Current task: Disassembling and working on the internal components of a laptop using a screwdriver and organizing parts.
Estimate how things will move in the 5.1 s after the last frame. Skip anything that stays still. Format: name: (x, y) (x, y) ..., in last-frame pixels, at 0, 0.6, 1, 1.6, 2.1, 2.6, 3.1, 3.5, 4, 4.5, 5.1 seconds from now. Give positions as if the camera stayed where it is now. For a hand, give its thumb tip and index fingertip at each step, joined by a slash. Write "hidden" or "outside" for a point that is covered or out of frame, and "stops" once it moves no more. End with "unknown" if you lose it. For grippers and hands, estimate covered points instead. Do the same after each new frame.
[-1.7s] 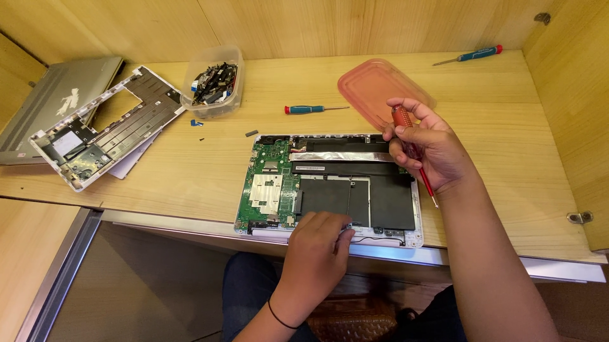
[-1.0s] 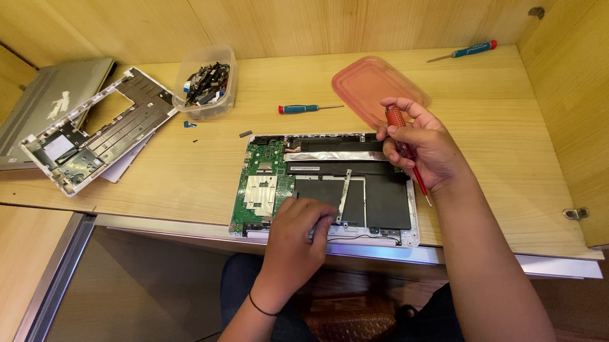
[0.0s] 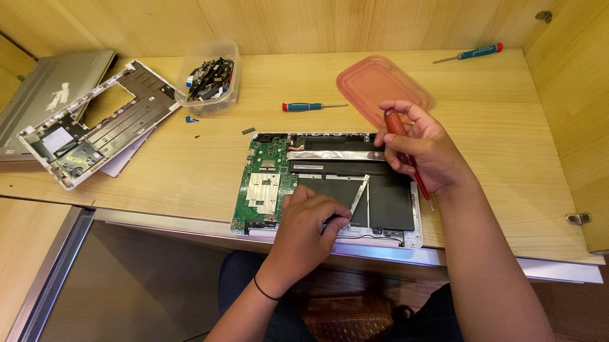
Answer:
red-handled screwdriver: (405, 154) (382, 166) (380, 167) (373, 169) (373, 167) (373, 168) (372, 168) (373, 168) (375, 165) (378, 160) (368, 158)
left hand: (346, 219)/(349, 218) (350, 218)/(348, 209) (352, 222)/(352, 214) (345, 218)/(347, 218) (349, 224)/(348, 222) (343, 225)/(344, 223) (330, 223)/(332, 221) (335, 224)/(331, 223) (335, 221)/(331, 220) (341, 223)/(335, 223) (332, 216)/(333, 210)
right hand: (383, 141)/(380, 107) (357, 172)/(347, 132) (354, 173)/(345, 131) (351, 176)/(339, 141) (352, 177)/(342, 139) (354, 180)/(344, 140) (354, 179)/(342, 138) (352, 173)/(343, 137) (352, 162)/(347, 133) (354, 162)/(352, 125) (351, 162)/(341, 128)

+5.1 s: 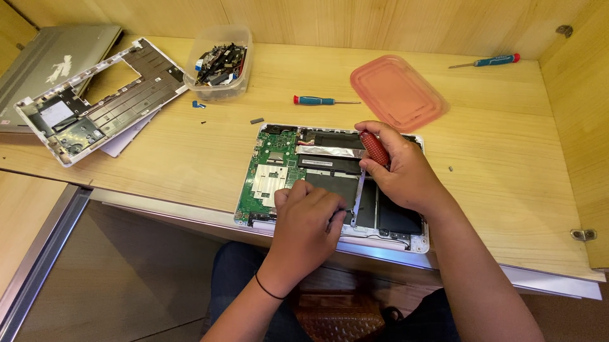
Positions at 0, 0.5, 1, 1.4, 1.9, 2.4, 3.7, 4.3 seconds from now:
left hand: (340, 215)/(342, 209) (334, 213)/(340, 208) (317, 213)/(325, 210) (317, 209)/(323, 206) (343, 217)/(357, 215) (353, 222)/(357, 220) (352, 226)/(355, 221) (342, 221)/(344, 219)
right hand: (363, 162)/(356, 126) (363, 160)/(354, 125) (362, 162)/(353, 133) (361, 164)/(352, 134) (362, 164)/(353, 132) (360, 166)/(352, 133) (366, 172)/(355, 137) (364, 175)/(355, 137)

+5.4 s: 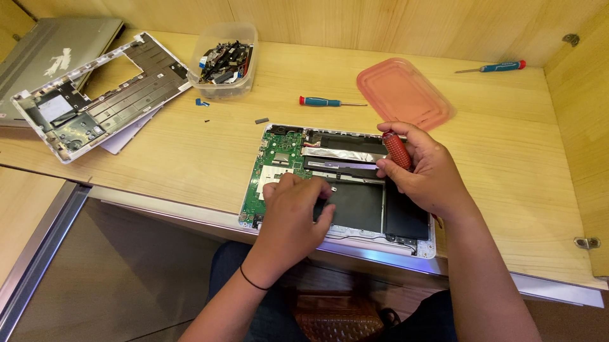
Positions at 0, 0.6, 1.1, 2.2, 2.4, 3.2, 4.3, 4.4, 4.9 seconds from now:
red-handled screwdriver: (403, 161) (386, 173) (386, 171) (384, 174) (383, 173) (385, 167) (423, 164) (424, 166) (422, 169)
thin metal bracket strip: (354, 165) (346, 182) (350, 179) (350, 179) (349, 178) (343, 180) (349, 183) stops
clear plastic tub of parts: (225, 62) (225, 62) (225, 62) (225, 62) (225, 62) (225, 62) (226, 65) (226, 66) (170, 169)
left hand: (326, 208)/(328, 198) (319, 186)/(321, 176) (323, 178)/(325, 178) (321, 173)/(325, 174) (321, 172)/(325, 174) (297, 163)/(300, 160) (216, 99)/(223, 91) (201, 96)/(214, 96) (155, 213)/(150, 230)
right hand: (378, 164)/(379, 125) (373, 182)/(361, 149) (374, 180)/(361, 147) (374, 183)/(358, 149) (374, 184)/(358, 149) (374, 182)/(362, 148) (403, 139)/(395, 121) (404, 140)/(397, 121) (402, 145)/(398, 124)

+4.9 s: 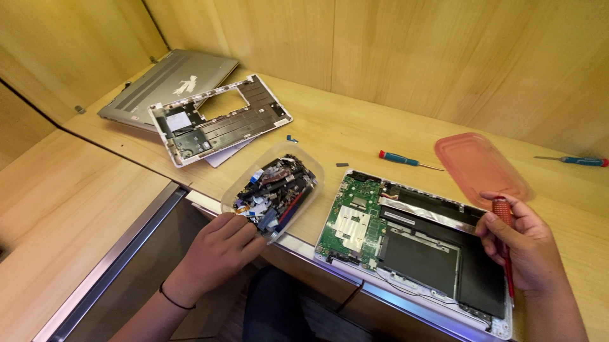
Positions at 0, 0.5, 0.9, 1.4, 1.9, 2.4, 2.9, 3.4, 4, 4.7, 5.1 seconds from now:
red-handled screwdriver: (506, 245) (508, 243) (508, 244) (508, 245) (509, 244) (508, 245) (509, 247) (578, 308) outside (585, 215) (562, 220)
clear plastic tub of parts: (273, 193) (278, 207) (278, 207) (278, 207) (278, 207) (278, 207) (278, 207) (278, 207) (278, 207) (279, 197) (327, 132)
tiny screw: hidden hidden hidden hidden hidden hidden (306, 188) (403, 277) (434, 304) (491, 228) (488, 234)
left hand: (262, 230)/(252, 243) (253, 205)/(268, 201) (283, 178)/(297, 183) (284, 183)/(294, 188) (290, 177)/(296, 183) (296, 177)/(298, 180) (305, 189)/(304, 188) (398, 269)/(396, 274) (426, 296)/(424, 299) (282, 240)/(274, 242) (327, 162)/(321, 158)
right hand: (488, 218)/(484, 197) (492, 217)/(488, 196) (494, 216)/(489, 194) (492, 217)/(487, 196) (491, 217)/(487, 197) (491, 218)/(487, 196) (500, 211)/(492, 195) outside outside outside (586, 198)/outside

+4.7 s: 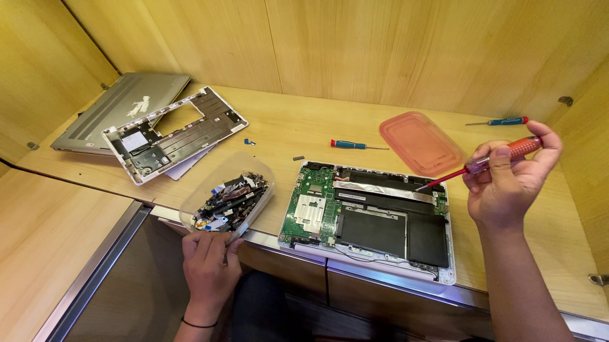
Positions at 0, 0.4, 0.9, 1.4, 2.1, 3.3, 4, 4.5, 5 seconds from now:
red-handled screwdriver: (481, 164) (473, 173) (473, 173) (473, 174) (474, 174) (439, 181) (435, 183) (416, 183) (429, 183)
clear plastic tub of parts: (229, 198) (269, 132) (284, 116) stops
tiny screw: (416, 191) (419, 198) (417, 199) (418, 201) (418, 201) (397, 208) (398, 208) (395, 207) (391, 208)
left hand: (239, 237)/(231, 241) (275, 159)/(268, 157) (319, 163)/(320, 158) (350, 206)/(351, 208) (357, 210)/(368, 206) (356, 209)/(361, 209) (357, 210)/(361, 208) (362, 207)/(366, 203) (372, 215)/(376, 212)
right hand: (499, 144)/(528, 133) (486, 151)/(509, 142) (488, 152)/(509, 141) (488, 153)/(509, 143) (491, 152)/(510, 141) (439, 171)/(466, 146) (429, 180)/(454, 152) (404, 183)/(420, 153) (421, 179)/(444, 150)

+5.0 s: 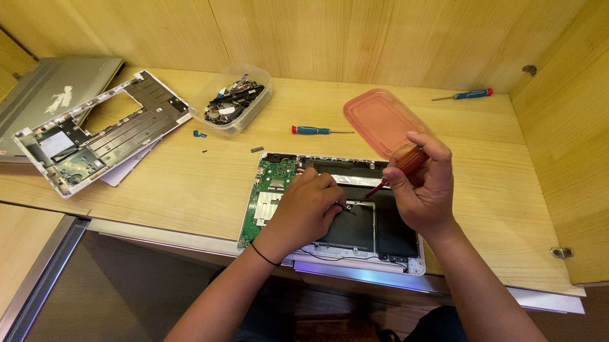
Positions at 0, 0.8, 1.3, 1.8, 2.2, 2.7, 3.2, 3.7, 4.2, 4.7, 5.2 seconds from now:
red-handled screwdriver: (394, 173) (399, 175) (411, 173) (435, 179) (437, 182) (435, 184) (439, 176) (440, 175) (418, 179) (411, 181) (407, 183)
thin metal bracket strip: (344, 208) (344, 210) (346, 212) (346, 212) (346, 212) (346, 212) (342, 210) (353, 210) (357, 205) stops
tiny screw: (355, 203) (348, 205) (357, 196) (357, 179) (358, 180) (358, 184) (368, 177) (370, 181) (363, 200) stops
left hand: (337, 207)/(342, 204) (343, 206)/(347, 200) (352, 202)/(355, 193) (351, 179)/(351, 177) (353, 178)/(354, 180) (354, 180)/(353, 180) (337, 212)/(339, 204) (343, 203)/(340, 207) (349, 202)/(350, 204) stops
right hand: (386, 169)/(409, 136) (403, 167)/(434, 138) (425, 165)/(459, 140) (458, 183)/(494, 171) (455, 184)/(495, 176) (451, 185)/(493, 179) (455, 174)/(496, 168) (456, 167)/(493, 161) (423, 170)/(460, 145) (410, 176)/(442, 148) (406, 178)/(439, 149)

